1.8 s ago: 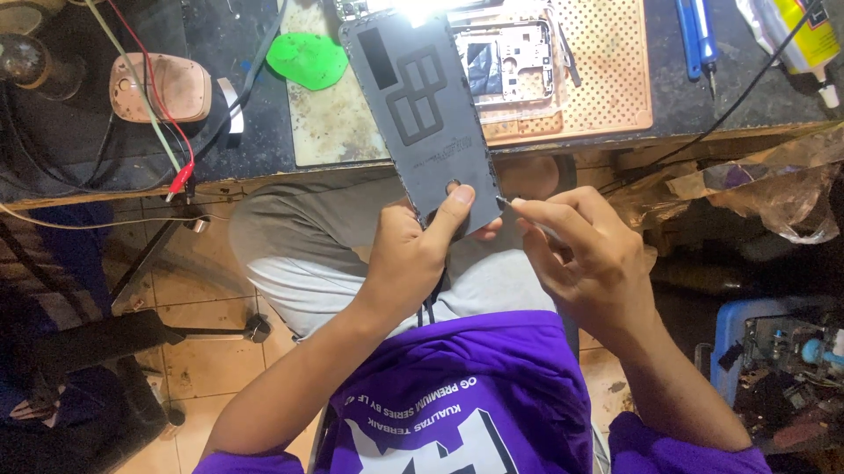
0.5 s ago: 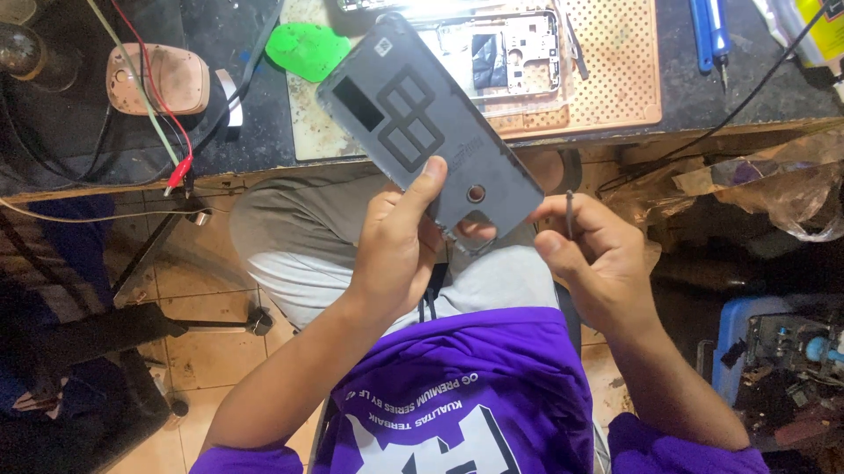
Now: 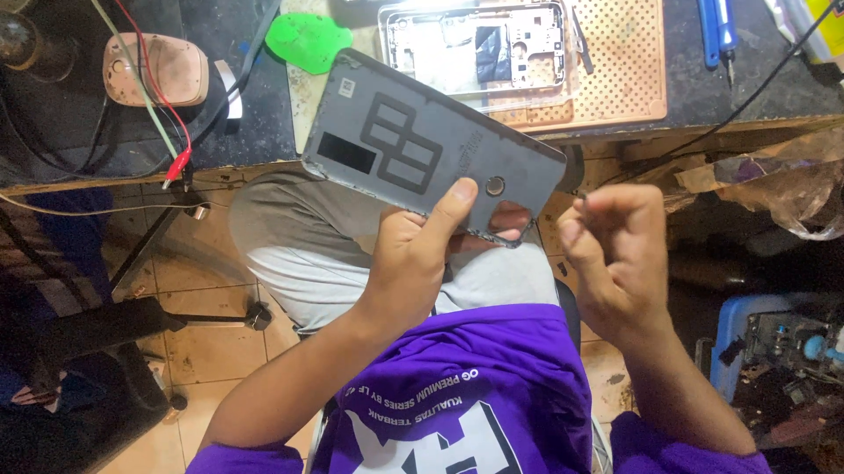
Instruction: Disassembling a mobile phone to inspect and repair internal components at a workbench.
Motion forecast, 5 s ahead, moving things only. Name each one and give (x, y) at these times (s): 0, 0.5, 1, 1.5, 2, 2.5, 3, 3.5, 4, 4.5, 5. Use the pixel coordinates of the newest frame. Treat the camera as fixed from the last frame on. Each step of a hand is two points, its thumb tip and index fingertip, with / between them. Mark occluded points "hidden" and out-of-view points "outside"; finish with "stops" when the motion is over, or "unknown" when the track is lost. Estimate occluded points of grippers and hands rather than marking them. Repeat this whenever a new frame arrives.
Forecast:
grey phone back cover: (433, 147) (419, 141) (414, 137) (413, 138) (404, 136) (407, 135) (402, 130) (401, 129) (393, 125) (398, 130) (407, 135)
thin metal pry tool: (582, 200) (535, 220) (527, 214) (520, 212) (524, 208) (520, 207) (513, 204) (514, 210) (511, 205) (509, 209) (517, 218)
left hand: (473, 185)/(515, 195) (463, 179)/(507, 201) (458, 176)/(492, 190) (455, 175)/(493, 195) (448, 172)/(456, 210) (449, 170)/(473, 202) (447, 168)/(488, 180) (445, 165)/(484, 198) (440, 165)/(483, 187) (444, 165)/(473, 194) (448, 166)/(478, 191)
right hand: (567, 230)/(586, 207) (560, 236)/(550, 227) (556, 231)/(538, 218) (557, 237)/(527, 212) (541, 223)/(532, 211) (548, 218)/(527, 203) (544, 215)/(521, 201) (538, 222)/(522, 213) (543, 217)/(519, 201) (536, 225)/(519, 209) (526, 240)/(526, 221)

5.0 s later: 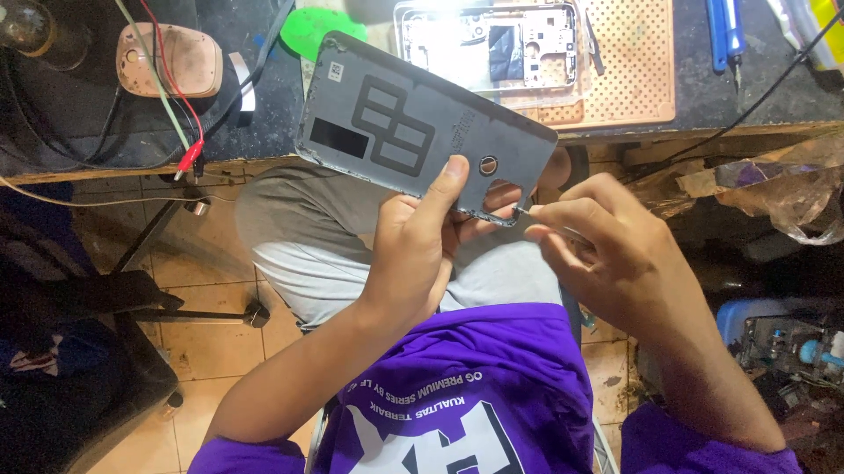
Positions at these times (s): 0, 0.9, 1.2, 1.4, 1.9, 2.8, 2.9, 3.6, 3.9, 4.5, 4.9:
grey phone back cover: (425, 129) (419, 130) (417, 133) (410, 134) (418, 137) (421, 142) (421, 146) (401, 173) (413, 170) (413, 194) (413, 210)
thin metal pry tool: (530, 215) (523, 214) (529, 205) (522, 200) (520, 204) (517, 210) (520, 212) (517, 195) (549, 185) (531, 172) (522, 185)
left hand: (465, 161)/(493, 186) (458, 159)/(482, 193) (457, 161)/(494, 169) (452, 163)/(489, 181) (459, 168)/(492, 189) (461, 171)/(498, 192) (461, 174)/(498, 187) (454, 182)/(502, 172) (458, 173)/(505, 138) (455, 193)/(516, 155) (462, 230)/(508, 189)
right hand: (538, 236)/(539, 217) (548, 229)/(530, 213) (552, 219)/(537, 201) (547, 216)/(532, 202) (555, 226)/(523, 203) (549, 238)/(524, 212) (550, 241)/(526, 211) (549, 209)/(529, 192) (555, 192)/(556, 186) (553, 202)/(538, 174) (536, 207)/(525, 187)

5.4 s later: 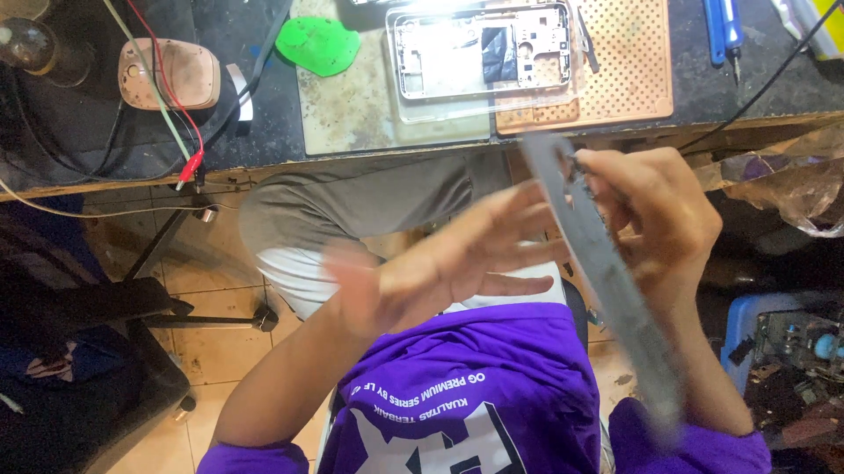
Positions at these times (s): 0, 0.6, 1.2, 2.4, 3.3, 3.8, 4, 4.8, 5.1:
grey phone back cover: (603, 279) (475, 265) (459, 265) (440, 258) outside outside outside outside outside
thin metal pry tool: (529, 192) (544, 198) (536, 202) (494, 211) outside outside outside outside outside
left hand: (459, 213)/(556, 179) (439, 173)/(534, 189) (437, 170)/(527, 198) (423, 186)/(485, 213) outside outside outside outside outside
right hand: (599, 185)/(587, 161) (567, 214)/(562, 201) (586, 211)/(544, 195) (518, 227)/(505, 216) outside outside outside outside outside

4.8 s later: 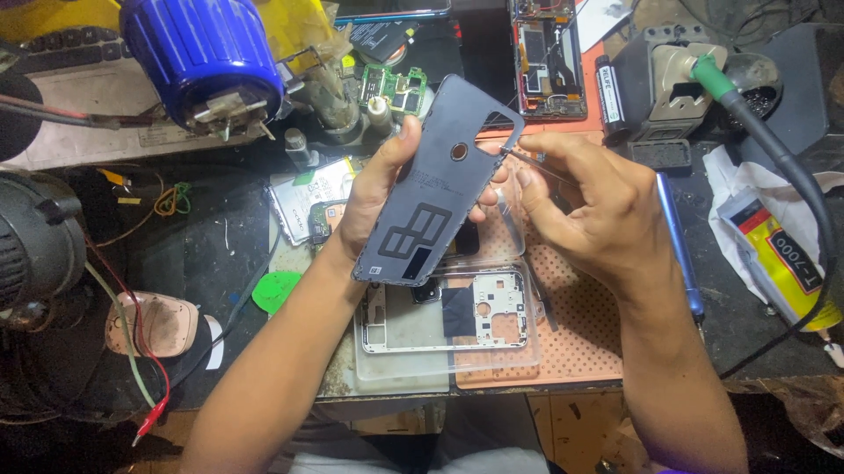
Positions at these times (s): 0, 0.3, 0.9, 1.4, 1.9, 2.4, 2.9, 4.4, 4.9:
grey phone back cover: (439, 182) (440, 174) (426, 180) (426, 182) (427, 180) (443, 160) (439, 159) (439, 139) (443, 134)
thin metal pry tool: (530, 161) (516, 143) (501, 154) (499, 145) (498, 145) (517, 134) (507, 140) (509, 131) (515, 133)
left hand: (410, 116)/(496, 136) (410, 112)/(499, 130) (398, 111)/(485, 142) (385, 108)/(478, 149) (393, 108)/(476, 146) (407, 112)/(498, 130) (406, 113)/(498, 138) (407, 119)/(465, 163) (401, 111)/(463, 148)
right hand: (540, 167)/(529, 152) (536, 149)/(525, 140) (525, 161)/(514, 155) (517, 156)/(507, 149) (516, 157)/(506, 149) (532, 143)/(531, 135) (531, 152)/(524, 145) (526, 143)/(519, 135) (532, 140)/(522, 131)

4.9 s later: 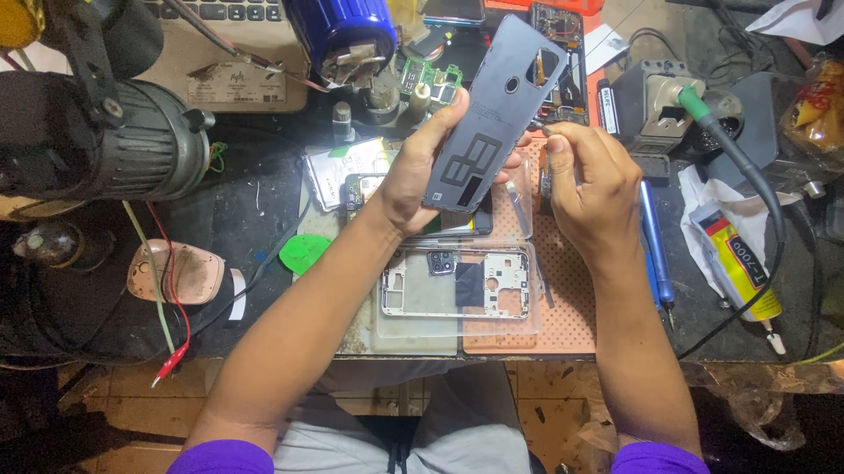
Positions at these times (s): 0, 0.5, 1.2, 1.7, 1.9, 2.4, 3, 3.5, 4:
grey phone back cover: (494, 116) (489, 115) (493, 122) (494, 122) (512, 135) (512, 134) (490, 126) (485, 113) (481, 127)
thin metal pry tool: (542, 128) (533, 125) (527, 137) (532, 122) (534, 117) (540, 131) (529, 129) (523, 135) (517, 146)
left hand: (465, 92)/(507, 131) (464, 93)/(508, 133) (470, 96)/(508, 143) (484, 105)/(519, 132) (513, 155)/(531, 111) (502, 153)/(529, 113) (466, 106)/(509, 136) (465, 85)/(503, 130) (467, 102)/(508, 129)
right hand: (557, 134)/(547, 127) (548, 142)/(541, 129) (549, 147)/(529, 134) (547, 144)/(538, 126) (544, 143)/(535, 120) (552, 144)/(538, 124) (549, 155)/(534, 130) (539, 155)/(531, 135) (554, 164)/(529, 143)

